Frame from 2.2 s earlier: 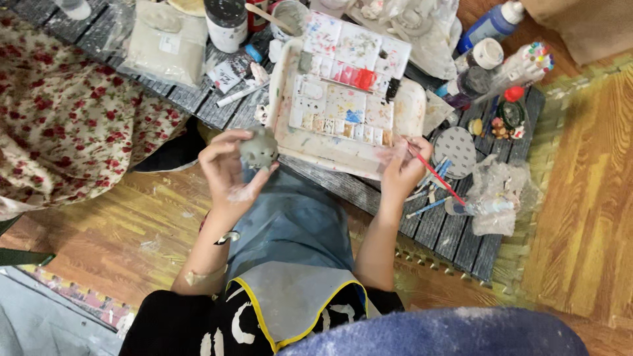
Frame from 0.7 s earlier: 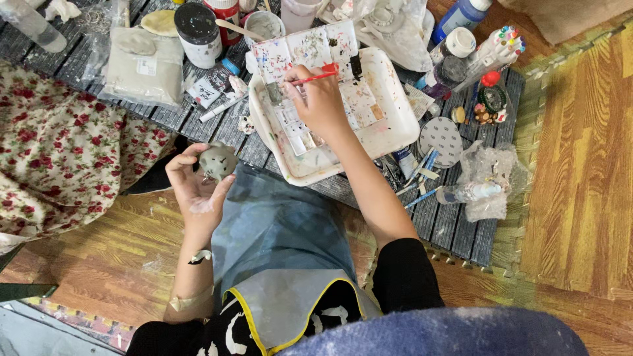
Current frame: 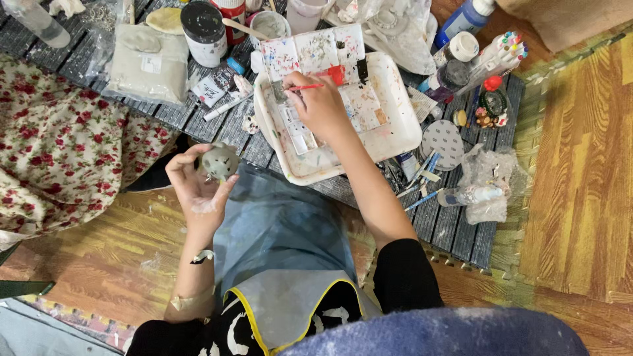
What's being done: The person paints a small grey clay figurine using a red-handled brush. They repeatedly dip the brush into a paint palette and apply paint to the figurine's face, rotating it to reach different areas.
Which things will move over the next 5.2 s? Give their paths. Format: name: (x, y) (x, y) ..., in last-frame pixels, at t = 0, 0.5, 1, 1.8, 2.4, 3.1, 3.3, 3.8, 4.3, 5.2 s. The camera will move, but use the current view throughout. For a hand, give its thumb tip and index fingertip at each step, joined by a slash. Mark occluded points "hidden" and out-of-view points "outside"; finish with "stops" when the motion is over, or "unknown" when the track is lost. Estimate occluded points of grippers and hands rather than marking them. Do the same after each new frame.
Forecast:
small grey clay figurine: (220, 161) (213, 160) (213, 157) (244, 156) (290, 185) (293, 193) (292, 193) (292, 193) (292, 193) (290, 188)
red-handled paintbrush: (305, 87) (307, 83) (305, 64) (381, 136) (384, 184) (387, 202) (386, 202) (386, 201) (384, 201) (412, 181)
left hand: (237, 178)/(193, 158) (230, 175)/(184, 157) (229, 172)/(184, 153) (240, 176)/(228, 144) (263, 185)/(291, 156) (271, 200)/(292, 166) (270, 201)/(290, 168) (271, 200)/(291, 167) (271, 200)/(291, 168) (294, 216)/(262, 176)
right hand: (286, 92)/(289, 86) (287, 87)/(289, 82) (281, 79)/(290, 79) (356, 113)/(368, 123) (338, 183)/(339, 179) (331, 195)/(334, 188) (329, 195)/(332, 187) (330, 194)/(333, 188) (329, 194)/(332, 188) (387, 173)/(379, 173)

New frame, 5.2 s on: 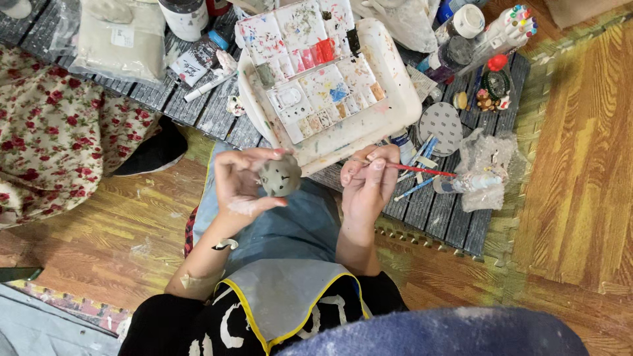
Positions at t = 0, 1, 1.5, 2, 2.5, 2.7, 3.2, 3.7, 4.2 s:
small grey clay figurine: (280, 175) (278, 176) (275, 174) (187, 150) (188, 149) (189, 148) (212, 149) (269, 147) (281, 159)
red-handled paintbrush: (408, 168) (373, 179) (392, 171) (388, 102) (310, 40) (310, 34) (380, 89) (380, 178) (383, 181)
left hand: (284, 205)/(250, 163) (289, 199)/(250, 189) (291, 197)/(246, 184) (209, 162)/(159, 159) (208, 163)/(158, 153) (207, 162)/(158, 152) (230, 164)/(185, 150) (287, 167)/(242, 147) (299, 180)/(255, 161)
right hand: (382, 159)/(374, 159) (327, 184)/(323, 181) (357, 161)/(351, 158) (350, 94)/(343, 95) (278, 62)/(284, 57) (279, 57)/(287, 52) (338, 86)/(344, 88) (351, 156)/(357, 151) (349, 179)/(342, 172)

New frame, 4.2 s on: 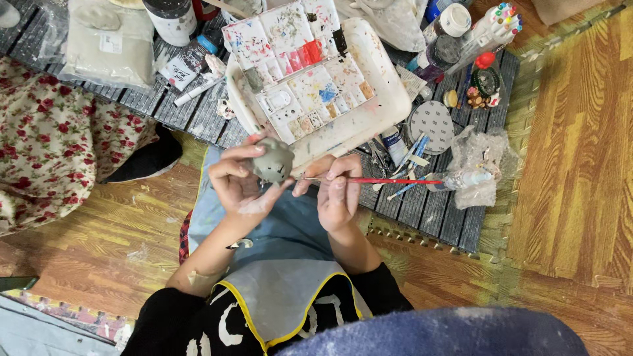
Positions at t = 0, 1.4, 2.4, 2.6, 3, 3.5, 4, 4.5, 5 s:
small grey clay figurine: (272, 161) (278, 163) (279, 178) stops
red-handled paintbrush: (374, 180) (366, 152) (375, 184) (375, 185) (369, 184) (369, 186) stops
left hand: (291, 181)/(246, 163) (251, 152)/(275, 133) (252, 173)/(274, 151) (252, 175)/(274, 154) (252, 175)/(275, 155) stops
right hand: (340, 179)/(333, 172) (336, 156)/(323, 157) (339, 183)/(331, 178) (336, 184)/(328, 179) (331, 183)/(324, 180) stops

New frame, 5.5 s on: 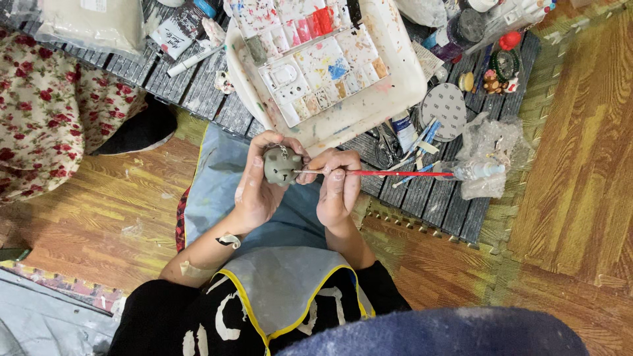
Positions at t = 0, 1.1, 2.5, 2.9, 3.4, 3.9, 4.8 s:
small grey clay figurine: (282, 165) (281, 165) (281, 166) (283, 166) (269, 147) (280, 143) (282, 140)
red-handled paintbrush: (378, 173) (378, 175) (379, 171) (385, 171) (379, 188) (345, 189) (380, 161)
left hand: (255, 159)/(279, 139) (254, 158)/(279, 138) (256, 155)/(281, 133) (255, 154)/(282, 132) (243, 150)/(268, 118) (283, 163)/(256, 113) (297, 160)/(253, 134)
right hand: (339, 171)/(329, 167) (339, 171)/(329, 168) (330, 167)/(330, 159) (336, 166)/(335, 157) (349, 150)/(340, 139) (321, 157)/(326, 146) (346, 157)/(343, 148)

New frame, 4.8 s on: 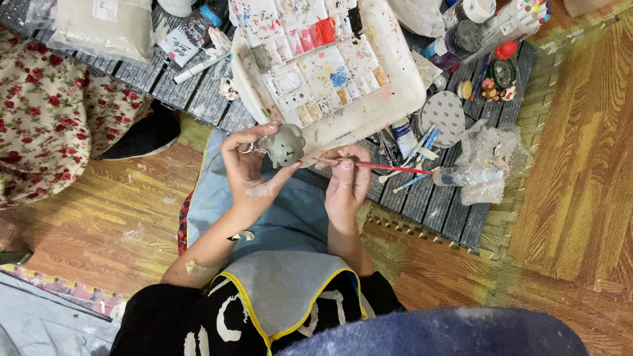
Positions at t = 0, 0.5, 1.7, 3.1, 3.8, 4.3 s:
small grey clay figurine: (284, 145) (290, 150) (283, 157) (142, 101) (149, 65) (168, 59)
red-handled paintbrush: (381, 166) (375, 167) (368, 189) outside outside outside
left hand: (299, 165)/(256, 139) (300, 172)/(262, 143) (295, 178)/(252, 158) (114, 113)/(132, 87) (124, 73)/(135, 47) (142, 69)/(152, 45)
right hand: (347, 162)/(344, 153) (343, 165)/(339, 159) (326, 184)/(327, 174) outside outside outside

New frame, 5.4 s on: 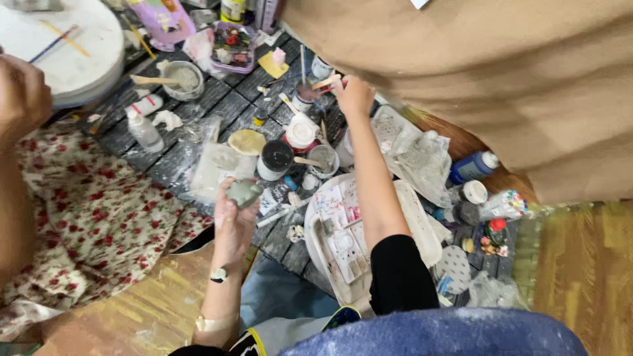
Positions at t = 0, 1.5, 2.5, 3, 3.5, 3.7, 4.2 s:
small grey clay figurine: (243, 193) (258, 190) (337, 235) (295, 231) (294, 230) (296, 236) (288, 238)
red-handled paintbrush: (334, 85) (388, 89) (427, 263) (459, 281) (426, 173) (417, 174) (415, 171)
left hand: (230, 204)/(232, 179) (265, 204)/(232, 172) (347, 256)/(304, 219) (307, 245)/(275, 210) (302, 245)/(278, 209) (304, 251)/(282, 215) (296, 251)/(271, 217)
right hand: (332, 80)/(339, 84) (386, 78)/(395, 76) (398, 261)/(391, 255) (417, 250)/(419, 251) (394, 174)/(396, 175) (388, 181)/(391, 180) (387, 178)/(391, 178)

